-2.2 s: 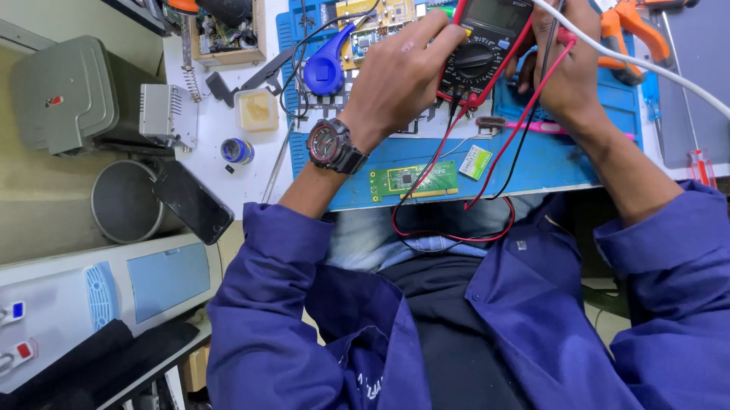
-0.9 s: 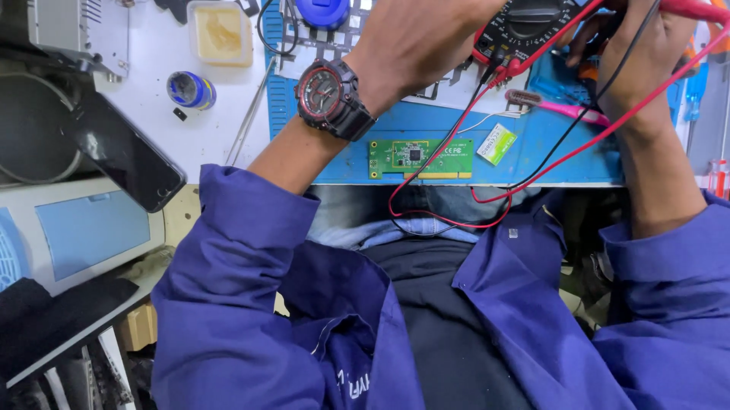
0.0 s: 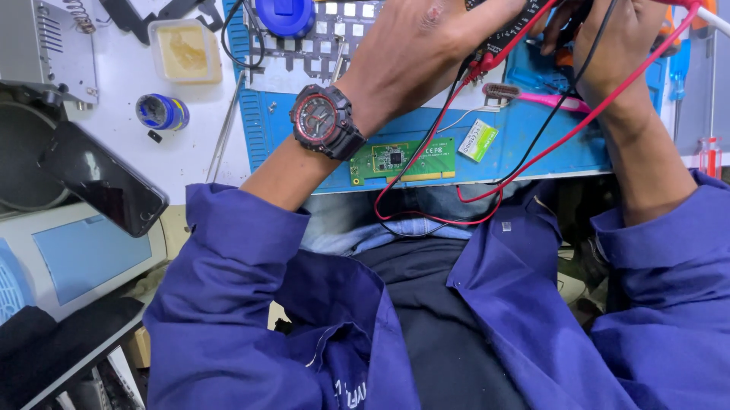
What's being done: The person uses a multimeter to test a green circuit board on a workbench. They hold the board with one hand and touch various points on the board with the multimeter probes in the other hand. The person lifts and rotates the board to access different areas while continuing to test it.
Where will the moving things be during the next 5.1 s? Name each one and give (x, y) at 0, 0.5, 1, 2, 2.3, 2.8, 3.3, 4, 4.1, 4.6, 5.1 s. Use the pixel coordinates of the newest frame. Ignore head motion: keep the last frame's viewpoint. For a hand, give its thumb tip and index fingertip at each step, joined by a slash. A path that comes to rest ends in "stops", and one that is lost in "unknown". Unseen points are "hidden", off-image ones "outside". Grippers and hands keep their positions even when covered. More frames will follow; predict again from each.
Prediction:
red and black multimeter: (513, 11) (511, 23) (511, 18) (516, 16) (518, 10) outside outside stops
red test probe: (682, 2) hidden hidden hidden outside (676, 143) (570, 387) (615, 285) (610, 257) (539, 271) (511, 285)
black test probe: hidden hidden hidden hidden hidden (652, 71) (541, 340) (385, 276) (395, 274) (399, 277) (380, 254)
left hand: (461, 10)/outside (476, 5)/(512, 12) outside/(487, 12) (506, 10)/(465, 35) (519, 15)/(459, 18) (591, 53)/(598, 18) (436, 297)/(421, 264) (428, 262)/(427, 256) (432, 266)/(437, 258) (431, 274)/(441, 259) (427, 258)/(431, 225)
right hand: outside/(572, 2) outside/(574, 24) (646, 1)/(603, 32) unknown

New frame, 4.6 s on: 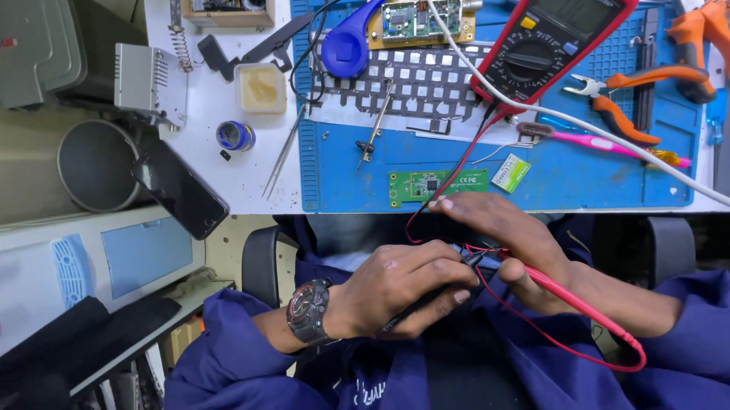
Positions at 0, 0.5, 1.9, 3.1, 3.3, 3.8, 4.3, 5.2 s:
red test probe: (565, 296) (537, 303) (559, 265) (541, 265) (551, 257) (467, 267) (449, 276) (485, 190)
black test probe: (433, 293) (419, 271) (438, 260) (436, 258) (438, 255) (385, 210) (383, 208) (397, 194)
left hand: (464, 293)/(473, 279) (460, 278)/(466, 248) (450, 258)/(462, 263) (446, 257)/(455, 261) (446, 255)/(455, 259) (393, 217)/(411, 204) (389, 215)/(410, 200) (416, 203)/(425, 178)
right hand: (514, 275)/(447, 210) (504, 292)/(476, 205) (526, 267)/(519, 233) (501, 263)/(493, 254) (517, 252)/(508, 246) (431, 233)/(434, 228) (419, 239)/(428, 242) (461, 198)/(445, 196)

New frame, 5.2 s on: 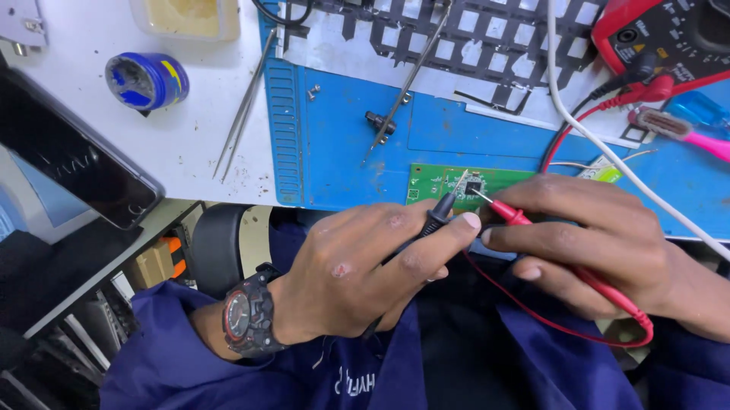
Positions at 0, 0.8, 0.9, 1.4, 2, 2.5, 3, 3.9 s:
red test probe: (567, 260) (597, 235) (592, 235) (586, 209) (586, 200) (598, 207) (594, 209) (588, 222)
black test probe: (420, 241) (401, 262) (398, 255) (400, 247) (404, 240) (400, 250) stops
green circuit board: (473, 189) (484, 177) (482, 177) (473, 183) stops
left hand: (448, 260)/(471, 227) (440, 244)/(439, 202) (431, 238)/(425, 195) (438, 239)/(432, 194) (437, 224)/(431, 190) (435, 224)/(428, 191) (431, 226)/(427, 192) (429, 225)/(428, 194)
right hand: (525, 270)/(489, 236) (538, 221)/(566, 187) (532, 218)/(550, 196) (536, 218)/(518, 192) (563, 203)/(552, 189) (554, 197)/(541, 191) (556, 201)/(543, 194) (527, 210)/(526, 200)

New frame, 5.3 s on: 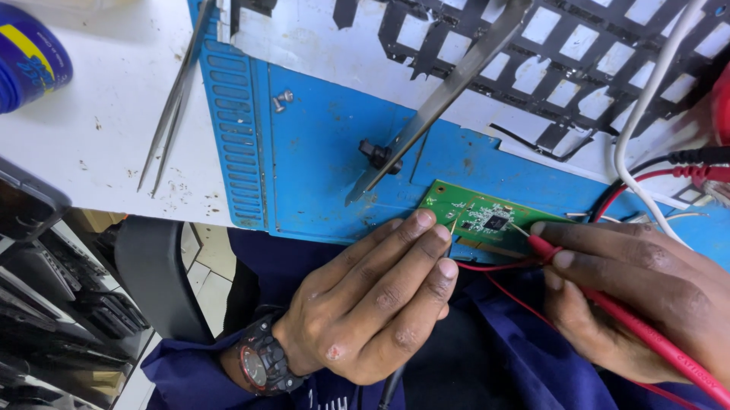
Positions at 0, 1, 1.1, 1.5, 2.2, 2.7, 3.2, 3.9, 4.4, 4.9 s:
red test probe: (627, 321) (629, 320) (629, 320) (630, 321) (632, 321) (629, 320) (636, 313) (656, 356) (558, 366) outside
black test probe: (408, 347) (410, 346) (410, 345) (410, 344) (410, 342) (410, 343) (405, 345) (397, 375) (386, 403) (370, 407)
green circuit board: (496, 224) (496, 224) (496, 224) (496, 224) (496, 224) (496, 224) (496, 224) (496, 224) (480, 231) (470, 230)
left hand: (452, 301)/(453, 269) (450, 295)/(453, 269) (450, 295)/(453, 270) (450, 289)/(453, 271) (448, 291)/(452, 269) (449, 291)/(452, 269) (453, 299)/(456, 267) (444, 307)/(442, 294) (419, 359)/(441, 331) (418, 397)/(435, 356)
right hand: (556, 288)/(549, 259) (557, 288)/(553, 259) (557, 288)/(554, 259) (559, 288)/(554, 261) (558, 287)/(554, 261) (557, 281)/(554, 262) (563, 281)/(563, 260) (564, 275)/(586, 267) (486, 312)/(500, 298) (535, 353)/(517, 333)

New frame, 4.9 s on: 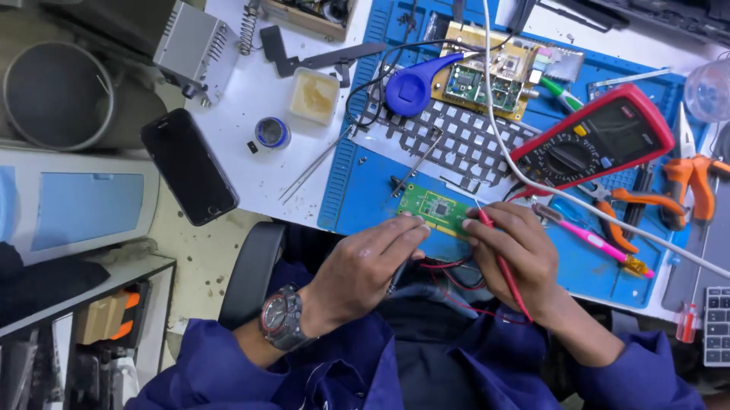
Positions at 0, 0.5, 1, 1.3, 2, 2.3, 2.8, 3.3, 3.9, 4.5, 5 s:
red test probe: (504, 264) (480, 253) (495, 260) (493, 253) (507, 270) (363, 328) (517, 277) (516, 225) (508, 229) (509, 235) (494, 237)
black test probe: (399, 271) (389, 257) (395, 240) (393, 241) (390, 242) (391, 236) (387, 239) (382, 231) (389, 242) (389, 249) (388, 250)
left hand: (423, 251)/(429, 225) (422, 247)/(430, 220) (415, 234)/(432, 218) (411, 237)/(422, 218) (407, 233)/(418, 215) (407, 239)/(417, 220) (404, 240)/(415, 224) (401, 232)/(408, 225) (394, 238)/(396, 234) stops
right hand: (471, 233)/(462, 224) (452, 235)/(448, 217) (472, 236)/(466, 219) (455, 234)/(471, 214) (474, 271)/(484, 244) (369, 360)/(382, 362) (481, 254)/(502, 246) (480, 219)/(478, 216) (474, 221)/(477, 219) (476, 224)/(479, 221) (469, 219)/(472, 218)

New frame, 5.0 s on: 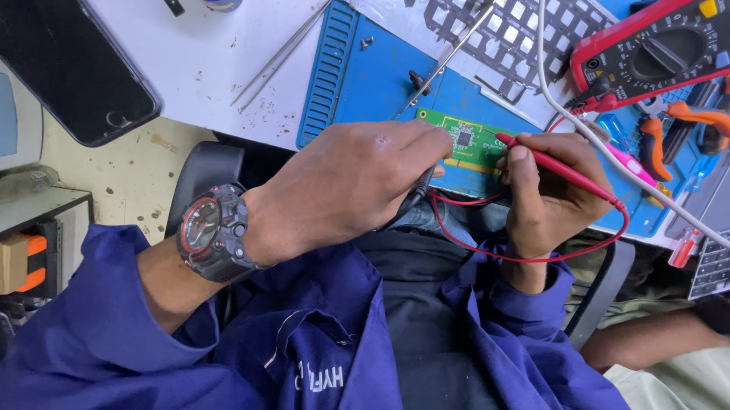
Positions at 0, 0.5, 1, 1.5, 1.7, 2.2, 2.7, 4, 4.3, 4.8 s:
left hand: (426, 166)/(432, 163) (421, 162)/(427, 163) (428, 163)/(427, 162) (431, 166)/(425, 163) (430, 164)/(426, 162) (429, 165)/(426, 161) (423, 164)/(425, 162) (421, 165)/(425, 162) (421, 164)/(426, 161) (411, 164)/(427, 160)
right hand: (522, 142)/(525, 141) (518, 140)/(520, 140) (511, 147)/(514, 147) stops

